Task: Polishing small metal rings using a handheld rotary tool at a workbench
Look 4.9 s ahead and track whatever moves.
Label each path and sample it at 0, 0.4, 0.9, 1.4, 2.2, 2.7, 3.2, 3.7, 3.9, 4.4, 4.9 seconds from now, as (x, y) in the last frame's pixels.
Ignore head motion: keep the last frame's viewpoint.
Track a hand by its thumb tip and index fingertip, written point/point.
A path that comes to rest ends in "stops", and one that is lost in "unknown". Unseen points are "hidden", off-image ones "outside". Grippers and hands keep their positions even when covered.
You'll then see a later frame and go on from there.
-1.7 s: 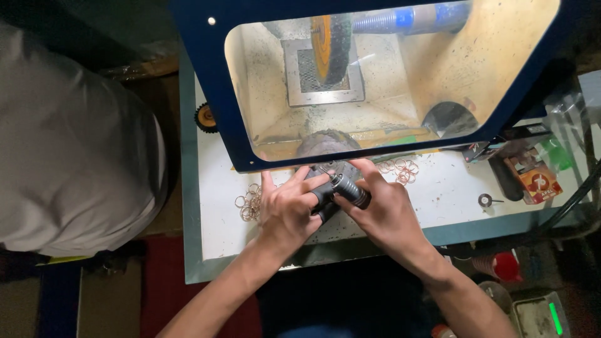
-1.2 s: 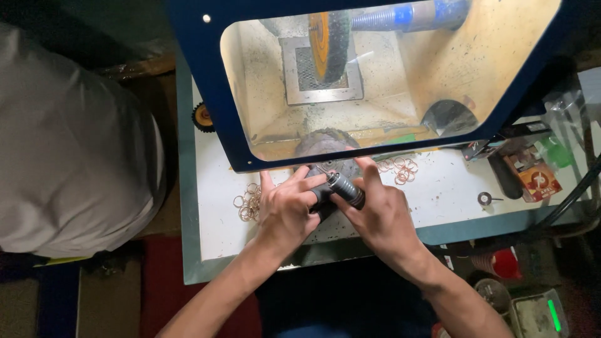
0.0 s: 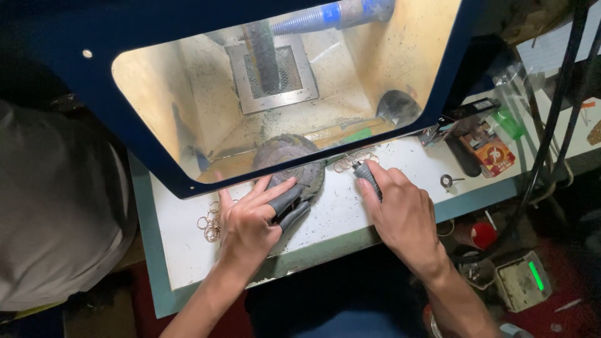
handheld rotary tool: (367, 177) (370, 183) (337, 216) (328, 212) stops
left hand: (294, 212)/(292, 214) (295, 211)/(293, 206) (298, 212)/(297, 203) stops
right hand: (363, 180)/(369, 163) (364, 185)/(370, 165) (329, 225)/(327, 203) (325, 222)/(318, 199) (325, 220)/(317, 199) (324, 214)/(316, 197) (323, 213)/(318, 199) (325, 213)/(317, 199) (324, 216)/(315, 200) stops

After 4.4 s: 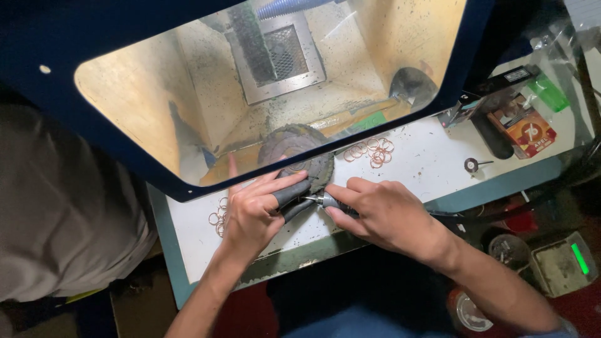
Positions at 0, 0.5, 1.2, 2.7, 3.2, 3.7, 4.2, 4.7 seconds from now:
handheld rotary tool: (338, 204) (339, 204) (341, 203) (340, 204) (390, 205) (387, 207) (391, 206) (389, 200)
left hand: (304, 205)/(303, 198) (306, 204)/(304, 197) (304, 205)/(302, 198) (307, 205)/(306, 197) (307, 208)/(306, 195) (272, 229)/(261, 227) (181, 245)/(194, 238) (184, 247)/(173, 233)
right hand: (332, 211)/(326, 189) (332, 211)/(326, 189) (335, 211)/(326, 190) (333, 211)/(326, 187) (374, 213)/(376, 189) (372, 214)/(374, 188) (381, 213)/(380, 187) (379, 207)/(379, 182)

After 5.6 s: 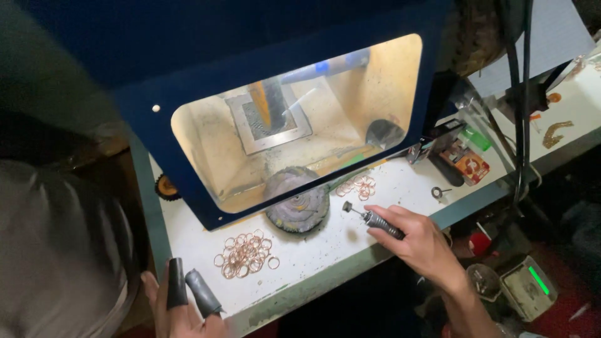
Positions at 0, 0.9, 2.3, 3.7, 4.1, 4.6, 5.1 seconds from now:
handheld rotary tool: (380, 223) (372, 190) (312, 220) (374, 200) (371, 201) (369, 199) (375, 205)
left hand: (191, 280)/(174, 264) (274, 283)/(244, 256) (301, 254)/(297, 248) (289, 252)/(290, 257) (284, 250)/(293, 266) (287, 253)/(289, 259) (288, 249)/(293, 262)
right hand: (371, 231)/(364, 206) (365, 201)/(366, 172) (304, 232)/(311, 174) (371, 207)/(373, 188) (365, 207)/(369, 186) (365, 206)/(369, 183) (371, 215)/(372, 188)

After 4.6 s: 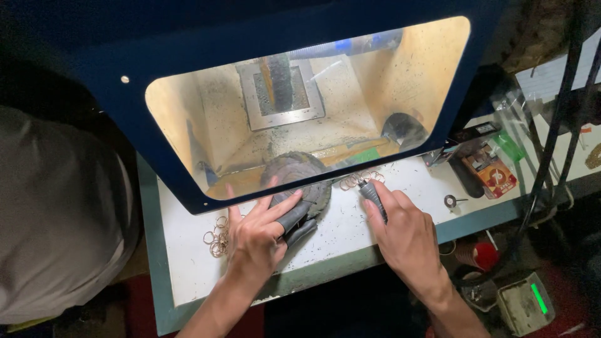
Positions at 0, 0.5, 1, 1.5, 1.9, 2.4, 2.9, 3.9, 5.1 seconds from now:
handheld rotary tool: (372, 197) (377, 206) (340, 236) (333, 231) (332, 229) stops
left hand: (276, 242)/(276, 249) (278, 238)/(280, 253) (277, 231)/(278, 242) (296, 221)/(302, 223) (297, 220)/(303, 223) (298, 222)/(305, 221) (297, 223)/(302, 224) (299, 224)/(303, 222) (305, 228)/(304, 221)
right hand: (366, 204)/(376, 179) (371, 216)/(378, 186) (336, 247)/(335, 220) (329, 240)/(325, 216) (328, 238)/(324, 215) (330, 233)/(321, 213) (330, 235)/(320, 214) (330, 237)/(321, 216) (328, 232)/(320, 214)

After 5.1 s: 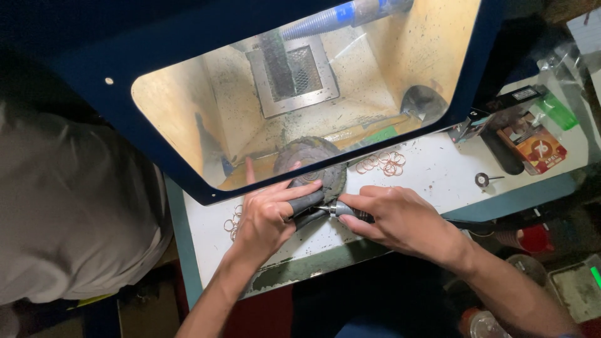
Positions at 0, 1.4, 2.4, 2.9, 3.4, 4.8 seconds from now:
handheld rotary tool: (349, 211) (350, 211) (350, 211) (350, 211) (349, 212) (378, 214)
right hand: (343, 218)/(335, 200) (343, 217)/(335, 203) (343, 219)/(336, 204) (345, 218)/(335, 201) (344, 220)/(337, 201) (372, 223)/(368, 199)

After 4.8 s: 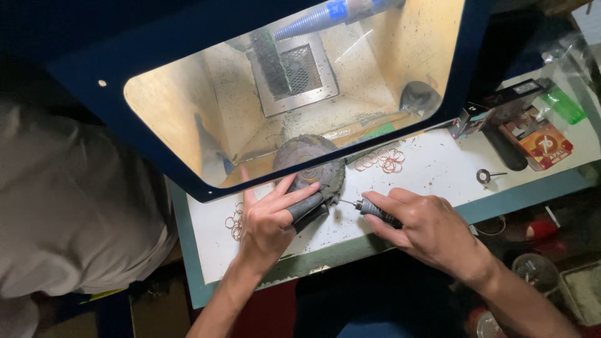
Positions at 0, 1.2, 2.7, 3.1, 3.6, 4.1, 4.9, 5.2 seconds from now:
handheld rotary tool: (376, 210) (377, 209) (376, 165) (327, 187) (320, 197) (319, 196) (389, 176) (390, 175)
left hand: (312, 209)/(315, 205) (211, 223)/(205, 206) (311, 242)/(286, 218) (292, 229)/(295, 227) (303, 221)/(306, 212) (312, 215)/(308, 214) (300, 223)/(292, 242) (301, 226)/(290, 240)
right hand: (369, 219)/(365, 196) (371, 220)/(366, 192) (374, 177)/(378, 156) (316, 199)/(310, 172) (321, 211)/(309, 168) (313, 211)/(314, 153) (382, 184)/(390, 158) (381, 182)/(392, 156)

